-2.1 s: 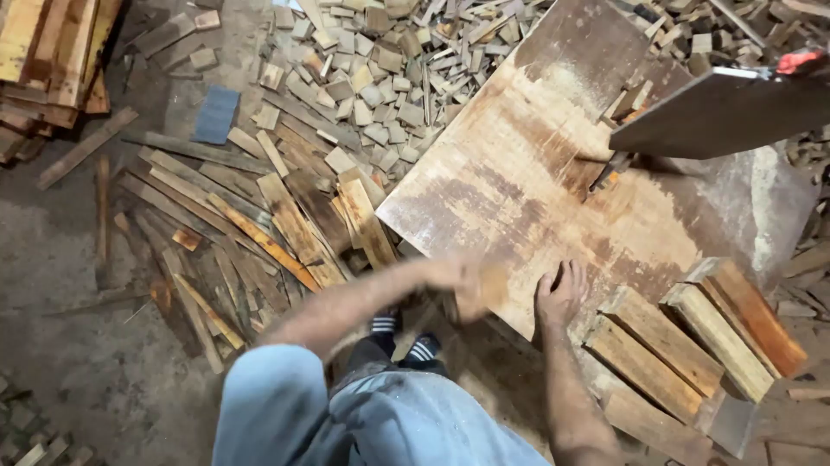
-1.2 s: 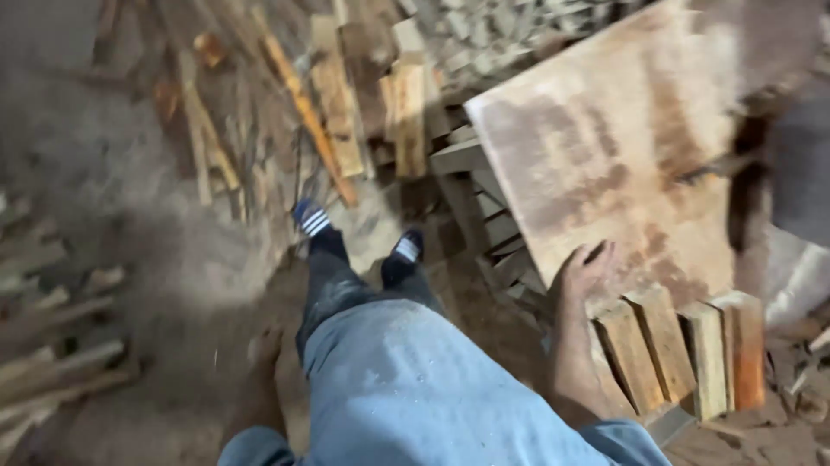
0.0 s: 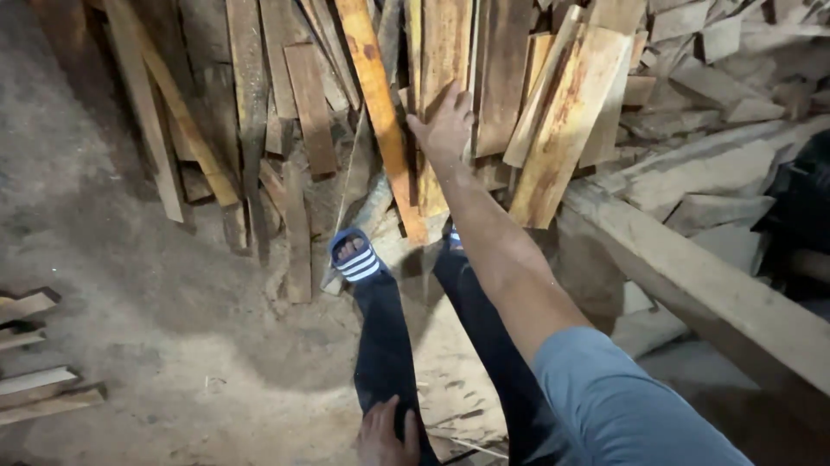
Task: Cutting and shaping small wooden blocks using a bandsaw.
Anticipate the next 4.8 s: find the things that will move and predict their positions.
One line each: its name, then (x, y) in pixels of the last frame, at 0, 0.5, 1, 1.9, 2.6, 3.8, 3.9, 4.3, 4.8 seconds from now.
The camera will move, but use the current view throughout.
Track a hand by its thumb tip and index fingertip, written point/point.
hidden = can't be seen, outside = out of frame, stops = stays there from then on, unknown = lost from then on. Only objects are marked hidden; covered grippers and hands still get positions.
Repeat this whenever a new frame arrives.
stack of wooden planks: (503, 75) (449, 59) (484, 51) (405, 63) (455, 91) outside outside outside outside
left hand: (407, 411)/(392, 397) (403, 400)/(386, 386) (410, 400)/(394, 387) (412, 408)/(397, 399) (421, 403)/(407, 394) outside outside outside outside
right hand: (408, 118)/(461, 80) (481, 121)/(478, 108) (478, 72)/(508, 50) (391, 100)/(417, 97) (471, 169)/(499, 150) outside outside outside outside

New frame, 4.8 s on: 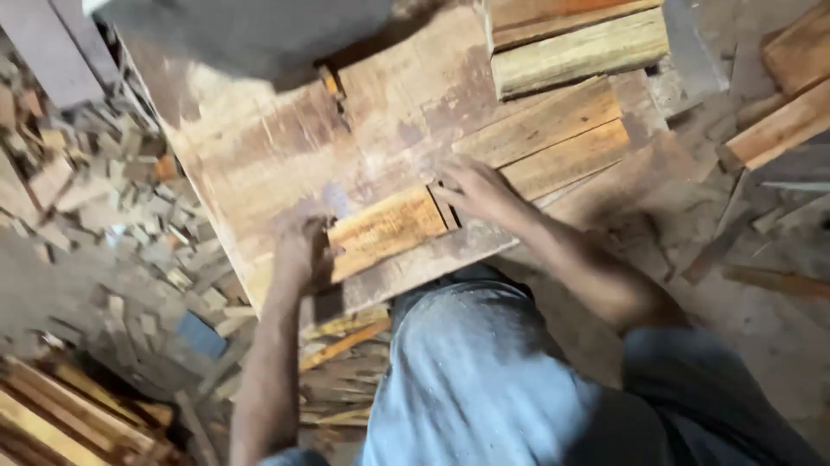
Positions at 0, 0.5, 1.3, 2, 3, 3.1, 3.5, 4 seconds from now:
stack of wooden planks: (357, 243) (346, 237) (344, 232) (346, 230) (340, 230) (340, 232) (334, 237) (293, 228)
left hand: (341, 256)/(318, 217) (362, 268)/(331, 208) (358, 263)/(325, 201) (357, 261)/(324, 202) (353, 261)/(322, 201) (349, 264)/(318, 201) (338, 252)/(327, 201) (315, 257)/(282, 196)
right hand: (435, 190)/(438, 173) (434, 240)/(440, 212) (430, 240)/(436, 205) (424, 247)/(437, 201) (422, 255)/(433, 207) (418, 256)/(429, 211) (356, 256)/(331, 215) (309, 226)/(287, 201)

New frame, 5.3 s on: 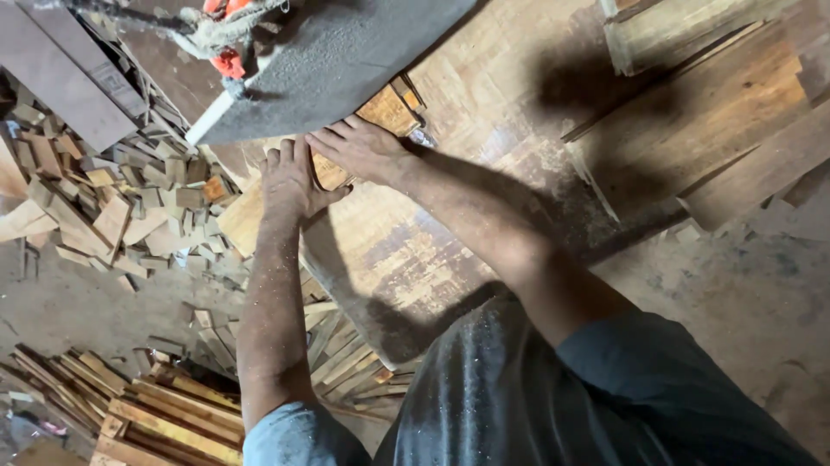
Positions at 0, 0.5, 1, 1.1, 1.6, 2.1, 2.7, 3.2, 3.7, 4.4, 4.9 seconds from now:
stack of wooden planks: (318, 168) (318, 164) (311, 164) (321, 182) (423, 274) (412, 234) (417, 240) (417, 232) (415, 239) (424, 241) (430, 234)
short orange wooden board: hidden hidden hidden hidden outside (563, 119) (457, 233) (462, 224) (458, 231) (457, 221) (476, 197)
left hand: (346, 197)/(299, 126) (344, 190)/(304, 126) (338, 197)/(284, 133) (355, 219)/(298, 155) (454, 296)/(416, 232) (433, 268)/(397, 203) (402, 281)/(365, 237) (403, 269)/(372, 228) (400, 274)/(367, 237) (422, 267)/(384, 238) (408, 275)/(360, 243)
right hand: (349, 155)/(309, 130) (334, 139)/(305, 123) (315, 148)/(285, 125) (348, 181)/(309, 156) (502, 254)/(473, 211) (562, 105)/(577, 93) (439, 228)/(422, 208) (446, 239)/(428, 199) (443, 249)/(423, 206) (441, 266)/(401, 225) (453, 248)/(416, 207)

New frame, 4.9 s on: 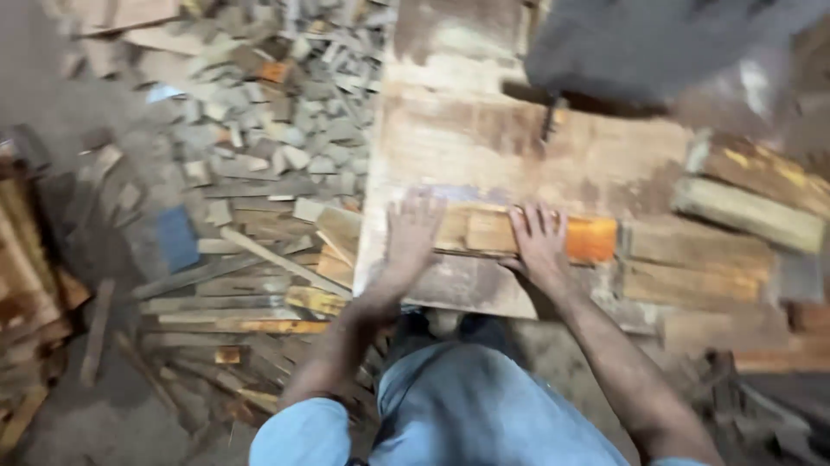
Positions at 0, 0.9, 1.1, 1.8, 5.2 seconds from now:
stack of wooden planks: (499, 233) (517, 163) (516, 160) (519, 161) (556, 150)
short orange wooden board: (542, 236) (552, 163) (555, 162) (557, 164) (567, 145)
left hand: (443, 254)/(441, 196) (454, 194)/(458, 127) (457, 190)/(462, 123) (453, 184)/(462, 124) unknown
right hand: (499, 259)/(512, 204) (514, 200)/(524, 138) (516, 197)/(530, 135) (520, 196)/(533, 135) (528, 174)/(550, 117)

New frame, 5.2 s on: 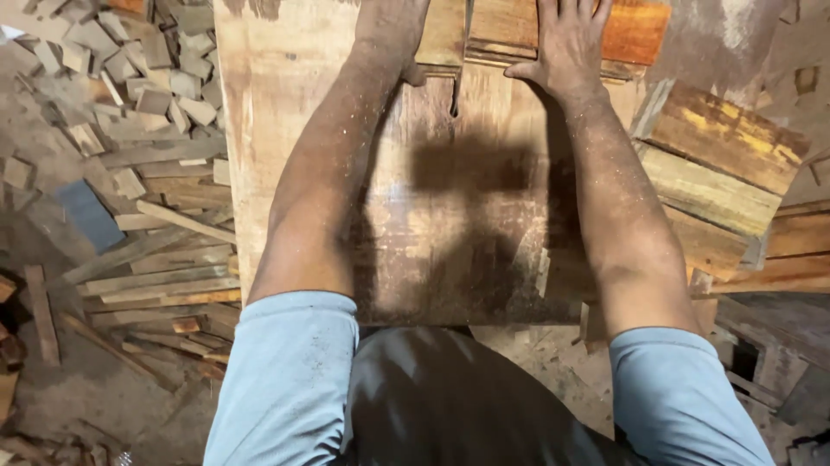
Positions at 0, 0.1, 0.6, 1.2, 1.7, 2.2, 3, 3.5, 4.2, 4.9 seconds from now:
stack of wooden planks: (551, 36) (556, 39) (552, 29) (506, 84) (457, 278) (470, 344) (484, 360) (484, 360) (512, 342) (535, 378)
short orange wooden board: (568, 26) (570, 27) (563, 18) (507, 74) (462, 285) (476, 354) (490, 370) (490, 370) (522, 356) (547, 389)
bundle of short pale offcuts: hidden hidden (329, 220) (297, 319) (322, 302) (331, 307) (288, 402) hidden hidden hidden
right hand: (509, 72)/outside (510, 69)/outside (504, 59)/outside (558, 24)/(560, 28) (466, 228)/(463, 217) (420, 313)/(420, 280) (287, 415)/(289, 382) (162, 231)/(168, 206) (557, 236)/(569, 208) (567, 337)/(596, 299)

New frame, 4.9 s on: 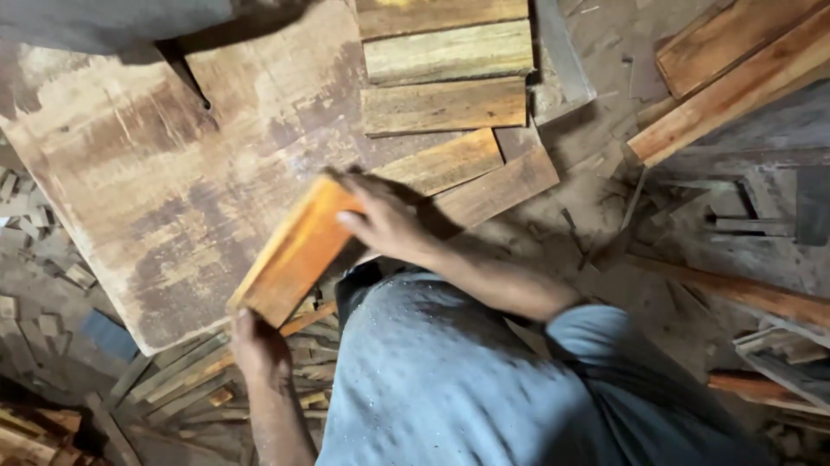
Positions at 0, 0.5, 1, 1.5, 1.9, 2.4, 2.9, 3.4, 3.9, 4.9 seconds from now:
stack of wooden planks: (293, 252) (443, 145) (432, 149) (462, 141) (473, 124) (384, 191) (323, 347) (323, 347) hidden hidden
short orange wooden board: (300, 255) (449, 146) (439, 150) (466, 139) (473, 118) (378, 187) (319, 340) (319, 340) hidden hidden
narrow light-brown plank: hidden hidden hidden hidden hidden hidden (240, 323) (240, 323) (240, 323) (317, 304)
left hand: (254, 307)/(255, 298) (355, 172)/(344, 159) (354, 177)/(358, 180) (376, 146)/(377, 150) (396, 133)/(387, 139) (391, 140)/(364, 126) (368, 211)/(374, 172) (376, 381)/(383, 362) (371, 371)/(371, 362) (351, 347)/(358, 349)
right hand: (339, 213)/(334, 169) (509, 140)/(508, 121) (486, 147)/(493, 122) (508, 143)/(510, 126) (538, 105)/(527, 99) (566, 62)/(532, 67) (640, 34)/(614, 33) outside outside (330, 306)/(331, 296)

